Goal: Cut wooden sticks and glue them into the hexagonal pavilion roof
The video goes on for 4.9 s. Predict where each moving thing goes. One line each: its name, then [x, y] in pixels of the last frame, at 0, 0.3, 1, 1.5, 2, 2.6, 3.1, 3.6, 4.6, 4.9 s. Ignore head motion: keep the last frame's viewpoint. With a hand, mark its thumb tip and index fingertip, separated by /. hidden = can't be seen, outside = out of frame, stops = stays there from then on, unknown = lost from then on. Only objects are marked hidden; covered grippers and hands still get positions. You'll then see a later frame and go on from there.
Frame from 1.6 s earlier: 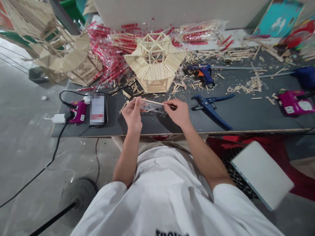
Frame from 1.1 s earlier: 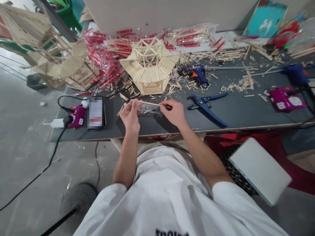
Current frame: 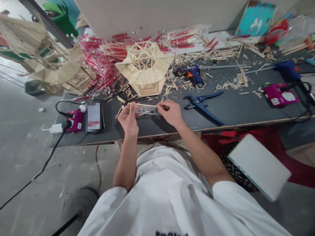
thin wooden stick: [146, 105] [144, 103] [159, 103] [158, 102] [158, 103] [158, 103] [158, 102] [156, 97] [156, 94] [154, 92]
clear plastic ruler: [146, 111] [148, 109] [153, 113] stops
blue pipe cutter: [201, 106] [201, 106] [201, 106] [201, 106] [201, 106] [201, 106] [201, 106] [201, 106] [173, 109] [166, 110]
left hand: [134, 102]/[136, 103] [134, 103]/[135, 104] [154, 107]/[155, 106] [153, 107]/[155, 106] [152, 108]/[155, 106] [152, 108]/[155, 106] [154, 106]/[154, 106] [151, 101]/[153, 98] [149, 99]/[154, 93] [149, 99]/[151, 93]
right hand: [159, 107]/[156, 107] [160, 105]/[157, 105] [162, 105]/[159, 106] [161, 105]/[158, 105] [161, 105]/[159, 106] [161, 105]/[159, 106] [160, 104]/[159, 105] [195, 111]/[200, 94] [179, 118]/[175, 111] [174, 119]/[170, 112]

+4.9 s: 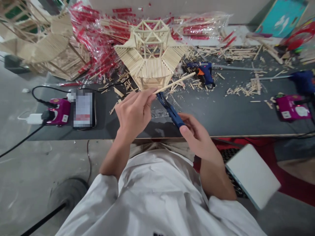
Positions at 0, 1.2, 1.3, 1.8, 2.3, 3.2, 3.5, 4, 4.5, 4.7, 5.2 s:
thin wooden stick: [161, 89] [164, 99] [164, 99] [162, 100] [160, 99] [160, 100] [161, 99] [161, 98] [158, 95] [158, 93] [151, 92]
blue pipe cutter: [172, 113] [174, 111] [172, 111] [169, 111] [167, 111] [168, 112] [168, 112] [169, 110] [167, 107] [168, 106] [201, 112]
left hand: [154, 97]/[157, 91] [159, 104]/[161, 99] [158, 104]/[161, 99] [158, 104]/[159, 101] [156, 103]/[158, 101] [157, 104]/[159, 101] [158, 104]/[159, 101] [157, 101]/[159, 100] [154, 98]/[157, 98] [152, 98]/[158, 98] [148, 92]/[151, 89]
right hand: [181, 126]/[176, 115] [180, 122]/[172, 112] [178, 123]/[171, 112] [174, 123]/[170, 113] [168, 126]/[168, 113] [166, 127]/[168, 114] [167, 126]/[168, 116] [168, 124]/[167, 115] [165, 118]/[168, 125] [166, 117]/[169, 124] [195, 120]/[203, 119]

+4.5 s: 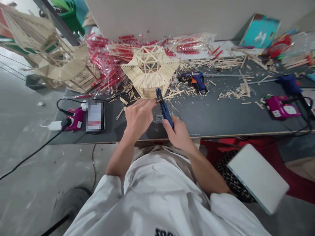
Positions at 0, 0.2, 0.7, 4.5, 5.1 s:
thin wooden stick: [157, 101] [157, 100] [151, 99] [148, 48] [151, 54]
blue pipe cutter: [164, 110] [165, 109] [194, 114] [187, 111] [187, 111]
blue glue gun with orange trigger: [198, 80] [198, 80] [198, 80] hidden [204, 69]
left hand: [153, 104]/[156, 104] [152, 104]/[157, 104] [149, 99]/[151, 97] [133, 39]/[145, 37] [140, 42]/[144, 42]
right hand: [164, 120]/[167, 126] [164, 119]/[167, 125] [191, 121]/[198, 121] unknown

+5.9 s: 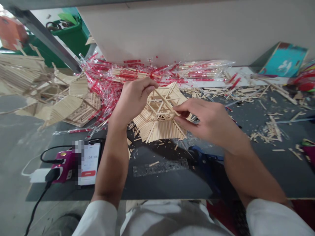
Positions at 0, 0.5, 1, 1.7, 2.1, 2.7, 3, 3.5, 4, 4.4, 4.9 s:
thin wooden stick: [166, 102] [165, 103] [165, 101] [192, 109] [175, 103] [175, 105] [174, 101] [166, 101] [165, 100] [165, 99] [167, 92]
clear plastic ruler: [160, 167] [160, 167] [160, 167] [160, 167] [156, 186] [163, 126] [172, 131] [177, 136] [178, 133] stops
left hand: [151, 88]/[158, 89] [152, 89]/[159, 89] [148, 89]/[156, 89] [138, 174]/[138, 167] [131, 169]/[128, 170] [149, 83]/[145, 87] [146, 88]/[148, 91] [152, 87]/[151, 92] [165, 107]/[153, 90] [164, 107]/[154, 92] [167, 106]/[153, 90]
right hand: [179, 117]/[173, 115] [179, 118]/[173, 116] [183, 115]/[177, 112] [202, 114]/[200, 116] [177, 112]/[174, 98] [180, 106]/[177, 97] [177, 109]/[172, 95] [176, 117]/[171, 105] [176, 115]/[174, 110] [179, 106]/[177, 101] [174, 99]/[174, 97]

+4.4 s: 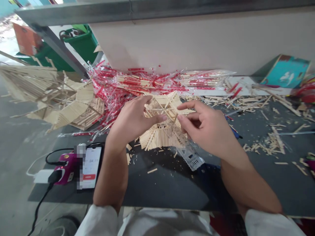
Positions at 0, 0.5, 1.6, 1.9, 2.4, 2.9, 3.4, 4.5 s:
thin wooden stick: [164, 110] [167, 103] [164, 109] [164, 109] [164, 109] stops
right hand: [177, 118]/[176, 112] [173, 110]/[174, 108] [175, 117]/[171, 107] [175, 118]/[171, 110] [171, 119]/[168, 112] [171, 120]/[167, 114] stops

